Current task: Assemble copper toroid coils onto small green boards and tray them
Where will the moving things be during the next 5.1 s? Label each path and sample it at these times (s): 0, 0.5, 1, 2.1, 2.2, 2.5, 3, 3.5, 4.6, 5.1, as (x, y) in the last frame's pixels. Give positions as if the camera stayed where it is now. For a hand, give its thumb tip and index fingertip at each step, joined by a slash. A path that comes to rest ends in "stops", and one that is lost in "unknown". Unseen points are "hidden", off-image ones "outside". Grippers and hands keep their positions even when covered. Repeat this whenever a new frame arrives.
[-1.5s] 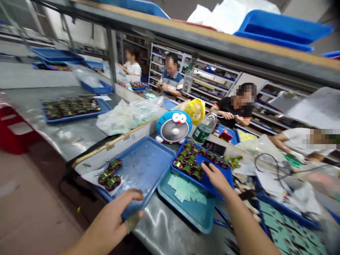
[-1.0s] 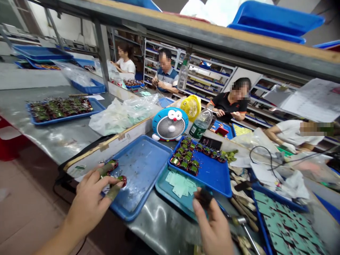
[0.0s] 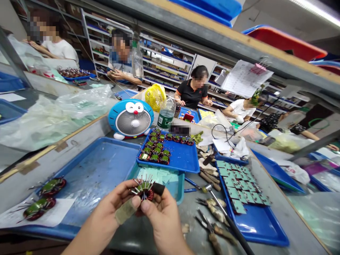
copper toroid coil with green top: (144, 191) (144, 191) (135, 201) (137, 214) (137, 216) (136, 221) (139, 220) (133, 210) outside (115, 195)
left hand: (139, 195)/(140, 185) (139, 195)/(139, 182) (142, 212)/(145, 188) (149, 220)/(148, 193) (149, 230)/(152, 196) (148, 233)/(146, 217) (152, 231)/(151, 214) (147, 220)/(147, 202) (88, 224)/(123, 254) (109, 180)/(133, 196)
right hand: (141, 205)/(145, 188) (142, 204)/(145, 189) (156, 199)/(153, 186) (147, 224)/(150, 196) (146, 229)/(149, 198) (146, 236)/(150, 202) (159, 215)/(153, 202) (162, 207)/(154, 198) outside/(159, 236) unknown

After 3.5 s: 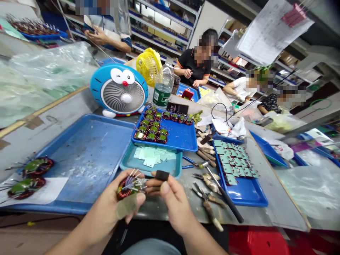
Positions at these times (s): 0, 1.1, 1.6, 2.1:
copper toroid coil with green top: (129, 189) (88, 238) (106, 176) (100, 172)
left hand: (144, 198)/(144, 180) (73, 209)/(119, 235) (97, 160)/(126, 177) (92, 157)/(116, 177)
right hand: (160, 186)/(151, 177) (162, 232)/(157, 208) unknown

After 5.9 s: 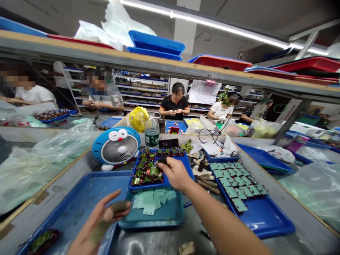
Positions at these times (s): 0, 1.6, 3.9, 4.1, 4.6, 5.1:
copper toroid coil with green top: (155, 171) (138, 237) hidden hidden hidden hidden
copper toroid coil with green top: (44, 242) (44, 242) (121, 233) (148, 229) (162, 224) (160, 226)
left hand: (114, 204)/(130, 191) (155, 242)/(146, 225) (129, 232)/(128, 209) (167, 237)/(162, 202) (172, 234)/(161, 203) (161, 228)/(156, 203)
right hand: (158, 164)/(158, 169) (155, 236)/(151, 224) (171, 237)/(167, 217) (165, 248)/(161, 224) (182, 228)/(181, 213) (177, 233)/(176, 217)

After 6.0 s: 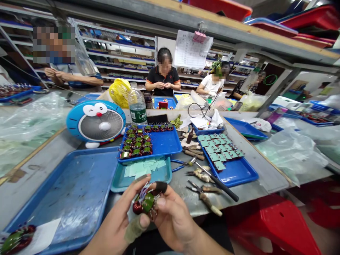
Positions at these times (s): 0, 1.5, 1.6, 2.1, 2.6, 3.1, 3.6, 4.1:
copper toroid coil with green top: (145, 203) (139, 218) (139, 224) (130, 208) (116, 202) (119, 198) (115, 192) (113, 195)
left hand: (148, 219)/(147, 182) (152, 227)/(150, 210) (152, 233)/(150, 216) (130, 208)/(142, 199) (103, 189)/(134, 193) (108, 189)/(135, 190) (103, 184)/(132, 181) (102, 185)/(131, 183)
right hand: (158, 201)/(153, 188) (154, 213)/(153, 201) (156, 217)/(154, 202) (159, 197)/(155, 192) (156, 210)/(153, 205) (155, 210)/(154, 210) (155, 212)/(153, 209) (155, 214)/(153, 210)

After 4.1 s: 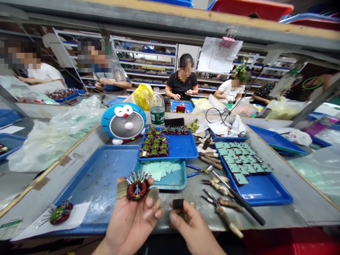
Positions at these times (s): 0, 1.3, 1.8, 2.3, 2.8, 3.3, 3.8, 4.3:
copper toroid coil with green top: (137, 189) (163, 212) (164, 218) (167, 220) (167, 220) (167, 221) (168, 225) (149, 210)
left hand: (129, 178)/(152, 181) (174, 225)/(174, 207) (172, 231)/(180, 204) (173, 231)/(179, 217) (175, 235)/(178, 215) (175, 235)/(178, 212) (177, 238)/(179, 217) (136, 199)/(165, 210)
right hand: (171, 216)/(168, 211) (180, 215)/(177, 209) (181, 214)/(178, 208) (179, 220)/(178, 214) (184, 225)/(178, 213) (184, 224)/(179, 215) (182, 229)/(182, 224) (183, 223)/(178, 211)

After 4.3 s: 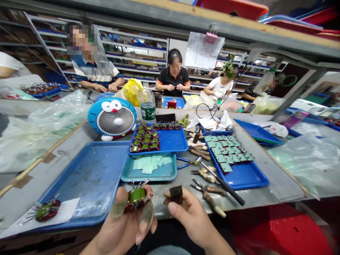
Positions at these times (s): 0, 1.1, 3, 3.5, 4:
copper toroid coil with green top: (137, 198) (130, 187) (123, 183) (136, 190) (141, 190)
left hand: (124, 189)/(153, 197) (123, 177)/(144, 181) (111, 171)/(141, 179) (152, 191)/(145, 180) (145, 193)/(148, 182)

